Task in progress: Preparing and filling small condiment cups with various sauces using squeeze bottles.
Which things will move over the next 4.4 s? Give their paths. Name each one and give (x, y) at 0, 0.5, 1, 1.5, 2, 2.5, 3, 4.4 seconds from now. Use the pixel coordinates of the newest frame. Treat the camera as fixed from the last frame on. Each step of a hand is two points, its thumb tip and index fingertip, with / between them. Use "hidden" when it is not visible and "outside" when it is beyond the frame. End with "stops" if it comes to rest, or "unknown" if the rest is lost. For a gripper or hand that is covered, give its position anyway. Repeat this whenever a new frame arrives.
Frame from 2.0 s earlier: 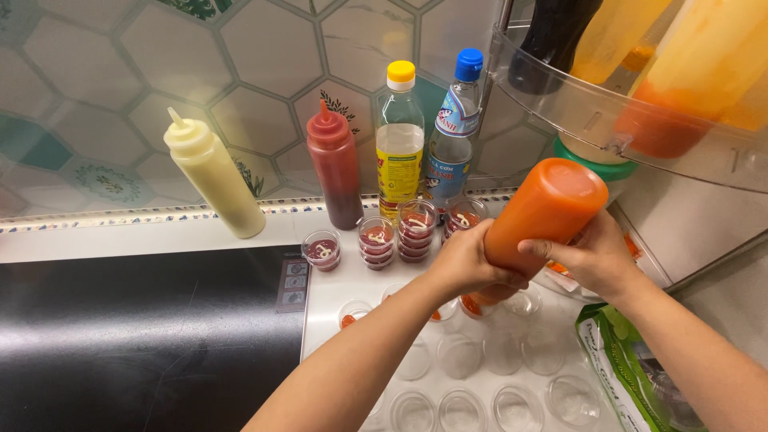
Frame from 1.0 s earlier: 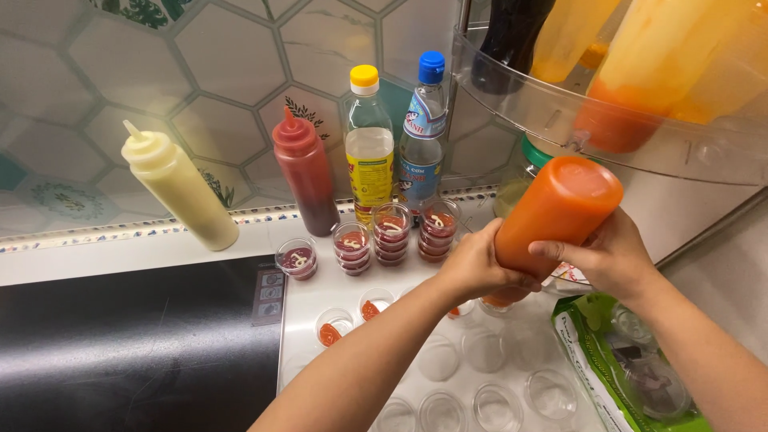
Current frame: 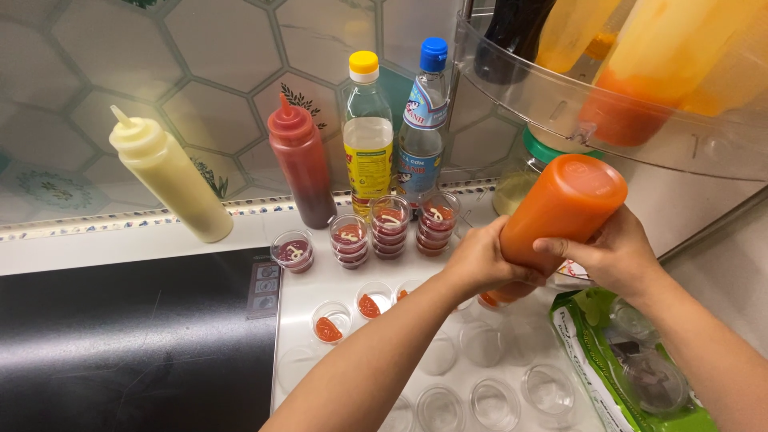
orange sauce squeeze bottle: (551, 223) (548, 220) (621, 215) (636, 321) (639, 332) (640, 334) (656, 319) (569, 345)
left hand: (539, 284)/(526, 225) (535, 281)/(521, 224) (582, 305)/(571, 211) (609, 403)/(590, 313) (607, 406)/(600, 317) (612, 409)/(605, 319) (620, 396)/(605, 304) (541, 412)/(532, 333)
right hand: (543, 245)/(555, 193) (539, 242)/(552, 189) (600, 261)/(618, 188) (632, 353)/(643, 289) (632, 360)/(648, 304) (635, 360)/(656, 300) (649, 354)/(664, 293) (563, 375)/(575, 311)

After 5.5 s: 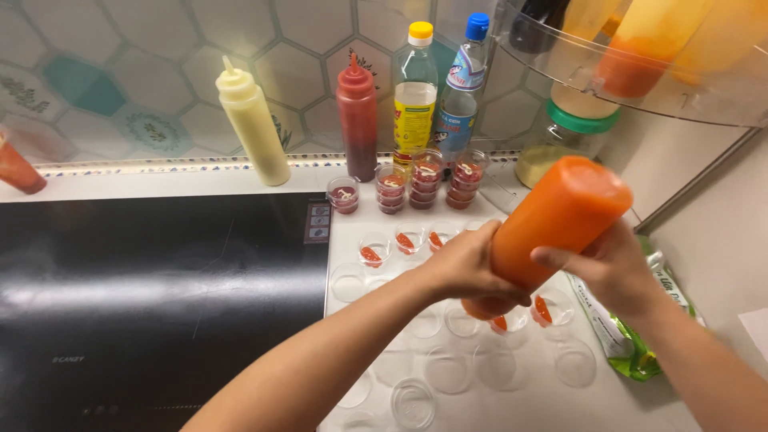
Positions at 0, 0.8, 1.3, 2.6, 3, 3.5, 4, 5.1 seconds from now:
orange sauce squeeze bottle: (546, 233) (524, 245) (528, 245) (470, 244) (467, 240) (470, 240) (475, 224) (417, 215)
left hand: (522, 304)/(514, 239) (502, 309)/(497, 253) (505, 305)/(500, 250) (455, 310)/(450, 250) (451, 304)/(447, 246) (455, 302)/(453, 245) (463, 292)/(458, 226) (406, 275)/(403, 216)
right hand: (544, 254)/(552, 206) (515, 269)/(529, 223) (519, 266)/(531, 224) (464, 263)/(470, 218) (463, 258)/(469, 217) (469, 255)/(474, 213) (474, 239)/(480, 194) (412, 230)/(417, 182)

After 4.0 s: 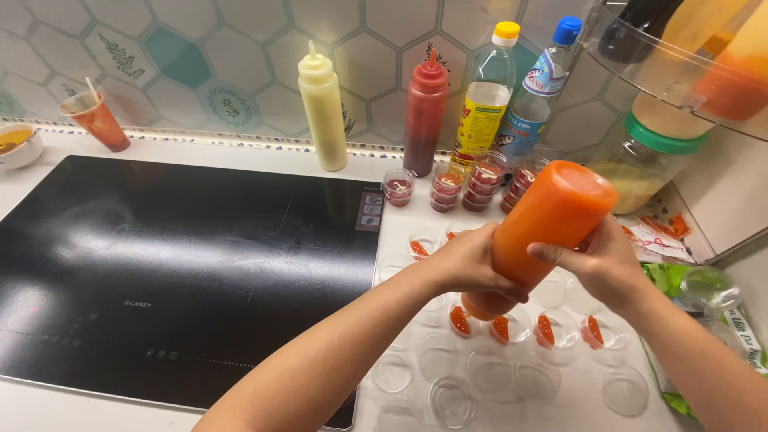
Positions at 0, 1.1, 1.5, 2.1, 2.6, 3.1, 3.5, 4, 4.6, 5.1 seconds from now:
orange sauce squeeze bottle: (540, 234) (478, 218) (482, 217) (490, 210) (495, 208) (423, 271) (422, 268) (424, 271) (432, 264) (487, 251)
left hand: (520, 302)/(518, 234) (461, 276)/(461, 217) (464, 274)/(465, 219) (471, 271)/(466, 216) (477, 291)/(465, 218) (420, 354)/(413, 268) (414, 349)/(407, 276) (417, 349)/(413, 273) (424, 342)/(416, 270) (482, 346)/(468, 263)
right hand: (539, 249)/(548, 204) (473, 232)/(483, 185) (479, 233)/(488, 184) (483, 228)/(495, 177) (492, 230)/(498, 174) (420, 297)/(422, 241) (417, 302)/(421, 247) (421, 292)/(424, 239) (426, 291)/(428, 239) (491, 277)/(483, 219)

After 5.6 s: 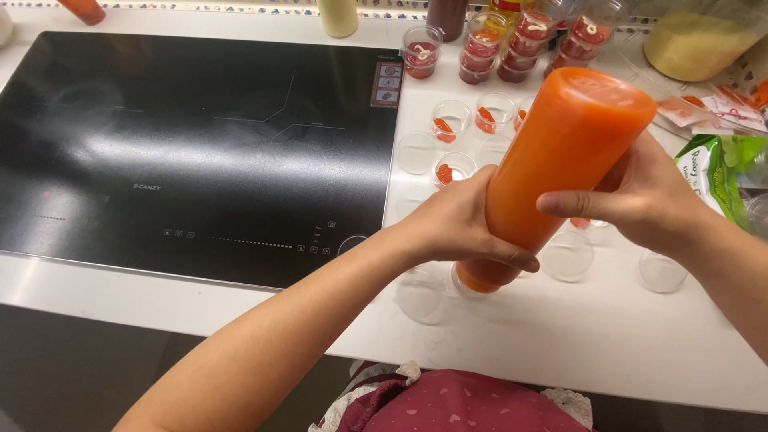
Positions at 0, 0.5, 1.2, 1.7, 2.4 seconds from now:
orange sauce squeeze bottle: (550, 172) (545, 182) (558, 175) (560, 174) (626, 179)
left hand: (528, 273)/(519, 184) (525, 274)/(519, 190) (529, 262)/(519, 185) (531, 259)/(526, 185) (532, 244)/(507, 168)
right hand: (546, 204)/(547, 135) (545, 215)/(551, 138) (554, 211)/(559, 146) (557, 204)/(566, 142) (670, 163)/(658, 135)

